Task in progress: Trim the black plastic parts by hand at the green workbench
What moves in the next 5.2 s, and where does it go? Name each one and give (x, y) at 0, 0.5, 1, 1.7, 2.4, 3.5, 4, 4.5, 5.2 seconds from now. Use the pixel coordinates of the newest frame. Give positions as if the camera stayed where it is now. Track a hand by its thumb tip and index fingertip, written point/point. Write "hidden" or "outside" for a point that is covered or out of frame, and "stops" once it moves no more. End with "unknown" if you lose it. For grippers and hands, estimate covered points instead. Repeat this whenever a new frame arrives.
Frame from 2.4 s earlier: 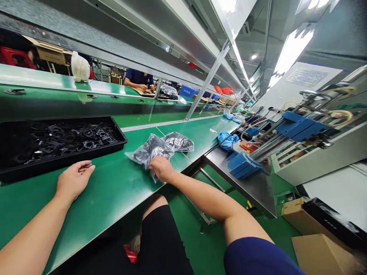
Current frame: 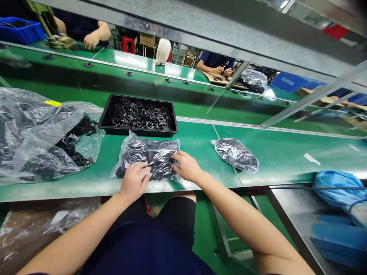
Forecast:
clear plastic bag of black gaskets: (149, 158) (154, 158) (153, 160) (154, 159) (151, 161) (152, 159) (155, 159) (157, 155) (160, 159)
left hand: (148, 173)/(150, 167) (128, 164)/(128, 166) (130, 167)/(129, 170) (129, 167)/(130, 173) (131, 166)/(127, 178) (137, 166)/(129, 153) (136, 157)/(138, 150) (136, 153)/(137, 146) (137, 152)/(140, 149)
right hand: (173, 165)/(171, 158) (133, 170)/(137, 163) (137, 165)/(138, 167) (135, 166)/(135, 164) (134, 173)/(139, 171) (139, 159)/(139, 151) (139, 156)/(139, 150) (141, 151)/(140, 148) (146, 155)/(143, 157)

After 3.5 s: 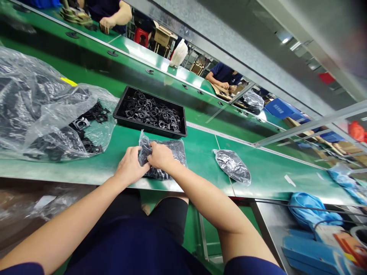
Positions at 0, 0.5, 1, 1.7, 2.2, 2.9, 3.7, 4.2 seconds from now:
clear plastic bag of black gaskets: (163, 157) (166, 158) (169, 155) (169, 159) (170, 161) (170, 165) stops
left hand: (149, 162)/(142, 148) (149, 153)/(151, 147) (150, 149)/(150, 142) (148, 148)/(150, 145) (144, 145)/(149, 143) (144, 149)/(147, 144) (154, 139)/(151, 143) (149, 132)/(147, 139)
right hand: (151, 155)/(151, 148) (151, 153)/(151, 147) (154, 148)/(152, 145) (157, 153)/(153, 154) (161, 156)/(155, 158) (162, 157)/(159, 153) (155, 144)/(155, 151) (158, 153)/(157, 160)

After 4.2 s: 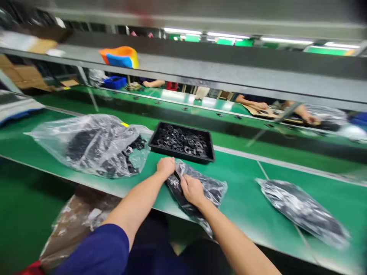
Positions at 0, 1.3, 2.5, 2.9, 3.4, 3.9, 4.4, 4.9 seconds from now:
clear plastic bag of black gaskets: (197, 193) (191, 195) (198, 195) (210, 198) (239, 184) (244, 176) (250, 174) (261, 173)
left hand: (175, 158)/(173, 165) (175, 164)/(173, 169) (180, 177)/(173, 170) (198, 182)/(186, 173) (206, 194)/(198, 177) (206, 201)/(204, 187) (207, 208)/(209, 192) (208, 202)/(208, 189)
right hand: (182, 178)/(183, 186) (183, 180)/(184, 185) (231, 197)/(237, 199) (229, 193)/(228, 195) (261, 174)/(267, 175) (271, 163)/(279, 166) (277, 162)/(282, 163) (290, 163)/(295, 165)

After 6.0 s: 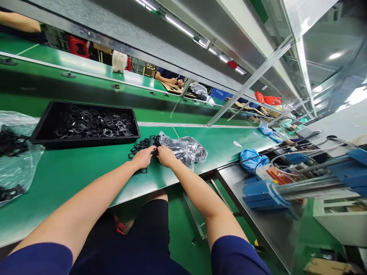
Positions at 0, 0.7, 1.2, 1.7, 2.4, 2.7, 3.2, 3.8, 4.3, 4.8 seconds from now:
clear plastic bag of black gaskets: (175, 150) (175, 151) (172, 150) (171, 149) (168, 150) (170, 150) (166, 150) (170, 152) (166, 142) (160, 133)
pile of black gaskets: (145, 146) (142, 147) (142, 147) (142, 147) (142, 147) (142, 147) (139, 151) (141, 152) stops
left hand: (151, 156)/(157, 148) (155, 159)/(159, 155) (155, 159)/(155, 159) (154, 159)/(153, 160) (147, 169)/(144, 162) (143, 165)/(140, 160) (145, 165)/(139, 154) unknown
right hand: (159, 156)/(158, 152) (157, 161)/(158, 157) (156, 162)/(164, 163) (161, 162)/(169, 165) (154, 158)/(149, 147) (153, 154)/(150, 149) (143, 158)/(140, 144) (189, 148)/(189, 154) (187, 122)/(187, 125) (176, 107)/(177, 111)

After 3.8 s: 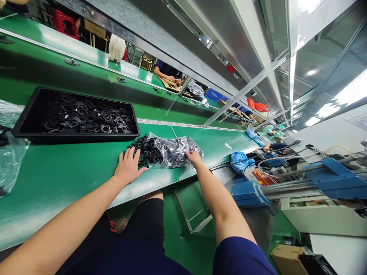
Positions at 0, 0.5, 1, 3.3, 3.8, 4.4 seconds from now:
clear plastic bag of black gaskets: (169, 151) (167, 142) (163, 133) (129, 152) (128, 150) (130, 149)
right hand: (188, 149)/(188, 155) (190, 124)/(189, 126) (182, 108)/(182, 112) (145, 153)/(150, 145) (146, 152)/(149, 147) (148, 150)/(149, 148)

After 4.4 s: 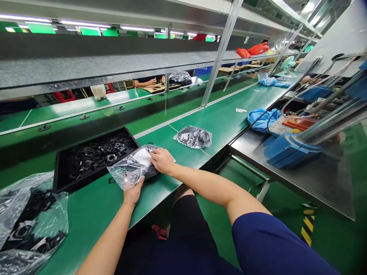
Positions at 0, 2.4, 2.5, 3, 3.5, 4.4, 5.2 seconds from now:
clear plastic bag of black gaskets: (135, 166) (134, 144) (137, 143) (152, 138) (154, 137) (159, 134) (166, 141)
left hand: (142, 176)/(138, 172) (117, 138)/(123, 140) (121, 134)/(126, 137) (148, 135)/(151, 134) unknown
right hand: (148, 160)/(150, 157) (163, 145)/(165, 139) (163, 157)/(169, 146) (160, 163)/(168, 147) (161, 159)/(169, 144) (165, 157)/(171, 144) (177, 132)/(175, 133)

